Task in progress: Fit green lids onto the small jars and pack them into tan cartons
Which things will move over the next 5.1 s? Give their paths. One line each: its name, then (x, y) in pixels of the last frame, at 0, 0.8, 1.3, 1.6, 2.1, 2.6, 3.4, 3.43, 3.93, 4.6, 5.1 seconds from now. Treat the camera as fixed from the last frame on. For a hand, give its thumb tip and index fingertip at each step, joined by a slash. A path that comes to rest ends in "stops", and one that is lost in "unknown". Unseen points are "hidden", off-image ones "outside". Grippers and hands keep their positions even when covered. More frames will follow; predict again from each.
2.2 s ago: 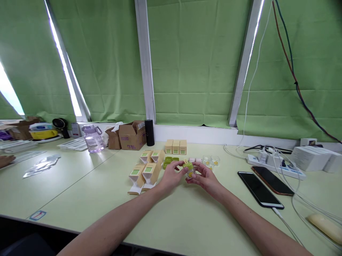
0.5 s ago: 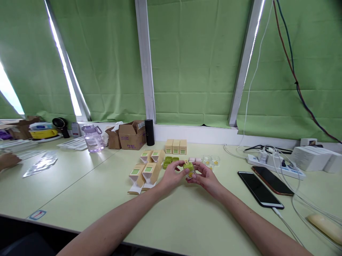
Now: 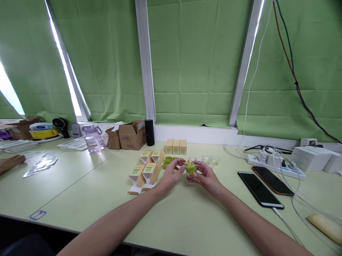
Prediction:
small clear jar with green lid: (191, 169) (192, 168) (193, 164) (196, 164) (195, 164) (193, 166) (187, 171) (187, 171) (187, 177) stops
left hand: (186, 166)/(186, 163) (188, 174)/(188, 163) (188, 173)/(188, 160) (185, 169)/(186, 162) (188, 170)/(186, 162) (189, 175)/(186, 160) (188, 177)/(188, 167) (188, 178)/(188, 167) (188, 182)/(189, 174) (180, 176)/(185, 164) (148, 168)/(158, 161)
right hand: (194, 173)/(192, 164) (195, 168)/(194, 161) (200, 164)/(195, 160) (203, 162)/(199, 162) (200, 164)/(202, 157) (195, 172)/(201, 155) (199, 175)/(199, 159) (199, 175)/(199, 159) (201, 175)/(198, 161) stops

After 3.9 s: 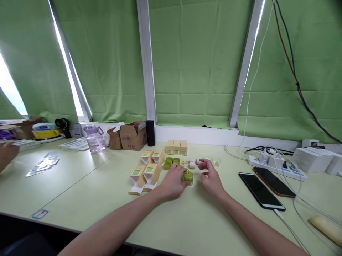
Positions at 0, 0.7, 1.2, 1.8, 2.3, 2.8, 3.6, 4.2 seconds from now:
tan carton with green label: (151, 173) (151, 173) (151, 173) (154, 174) (166, 167) (195, 157) (201, 162) (194, 166)
left hand: (189, 182)/(190, 174) (181, 176)/(186, 165) (149, 169)/(159, 161) (149, 179)/(156, 169) (161, 170)/(167, 162) (191, 166)/(202, 155) (189, 167)/(193, 156) (184, 168)/(191, 166)
right hand: (202, 176)/(199, 162) (202, 175)/(200, 160) (202, 174)/(200, 159) (202, 172)/(200, 159) (198, 170)/(198, 159) (194, 166)/(198, 157) (202, 170)/(203, 155) (202, 168)/(202, 159)

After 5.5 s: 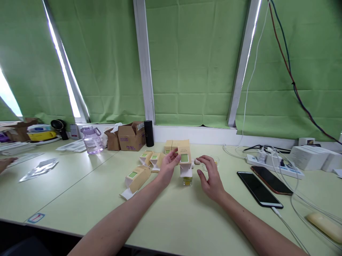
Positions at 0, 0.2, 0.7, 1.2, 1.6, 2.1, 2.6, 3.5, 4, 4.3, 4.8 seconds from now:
tan carton with green label: (184, 158) (186, 158) (189, 161) (193, 160) (193, 162) (192, 164) (192, 164) (193, 164) (195, 162) (193, 164) (191, 160)
left hand: (181, 155)/(182, 148) (183, 156)/(180, 149) (186, 158)/(181, 153) (187, 169)/(187, 155) (189, 170)/(191, 159) (189, 169)/(190, 160) (189, 169)/(190, 159) (191, 170)/(191, 159) (198, 185)/(192, 154) (195, 176)/(191, 155) (191, 170)/(188, 156)

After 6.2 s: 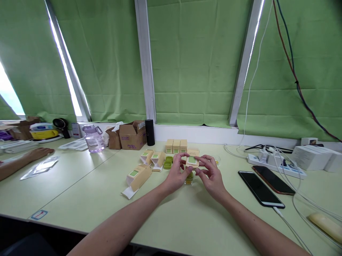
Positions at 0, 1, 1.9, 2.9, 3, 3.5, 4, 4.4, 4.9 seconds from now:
small clear jar with green lid: (189, 178) (189, 178) (189, 178) (198, 173) (198, 173) (198, 173) (198, 173) stops
tan carton with green label: (192, 161) (193, 158) (181, 155) (187, 173) (187, 173) (187, 172) (187, 174) (189, 176) (190, 175)
left hand: (193, 166)/(189, 157) (187, 162)/(190, 155) (185, 160)/(178, 152) (184, 176)/(183, 161) (181, 172)/(182, 160) (179, 168)/(188, 165) (182, 162)/(185, 159) (181, 170)/(185, 158) (181, 171)/(186, 159)
right hand: (197, 168)/(195, 158) (197, 168)/(196, 156) (193, 178)/(190, 162) (202, 176)/(200, 170) stops

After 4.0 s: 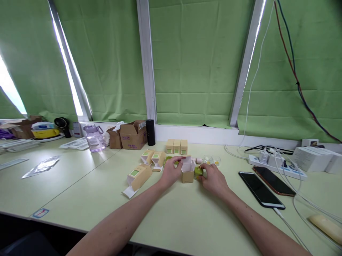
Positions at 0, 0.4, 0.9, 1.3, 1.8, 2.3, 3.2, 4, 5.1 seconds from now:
small clear jar with green lid: (199, 173) (200, 172) (201, 172) (203, 158) (194, 163) (195, 164) (193, 172) (193, 174) (192, 176)
tan carton with green label: (188, 174) (190, 176) (190, 175) (190, 177) (192, 180) stops
left hand: (182, 162)/(186, 159) (182, 170)/(185, 158) (182, 171)/(186, 159) (182, 171)/(187, 159) (186, 174)/(194, 162) stops
right hand: (202, 177)/(200, 170) (202, 177)/(200, 170) (202, 177)/(199, 169) (204, 163)/(206, 155) (198, 168)/(197, 157) (199, 169)/(197, 159) (199, 179)/(195, 170) (196, 171)/(194, 173) (195, 171)/(193, 174)

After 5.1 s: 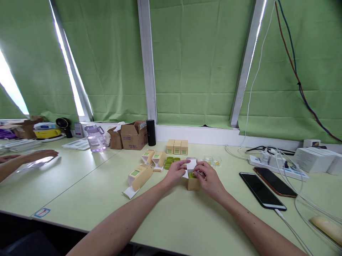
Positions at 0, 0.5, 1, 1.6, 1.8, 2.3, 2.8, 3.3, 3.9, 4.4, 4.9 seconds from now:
left hand: (186, 174)/(192, 162) (186, 172)/(192, 162) (187, 169)/(192, 162) (193, 171)/(191, 162) (194, 172)/(191, 163) (193, 174)/(190, 163) (194, 173)/(191, 163) (193, 174)/(190, 163) (193, 173)/(190, 166) (194, 173)/(191, 170) (193, 173)/(190, 170)
right hand: (195, 171)/(193, 175) (200, 168)/(196, 169) (206, 167)/(203, 161) (203, 169)/(203, 161) (204, 171)/(203, 162) (203, 172)/(202, 162) (196, 171)/(199, 164) (196, 173)/(198, 165) (195, 173)/(198, 165) (196, 173)/(197, 166) (200, 170)/(199, 167)

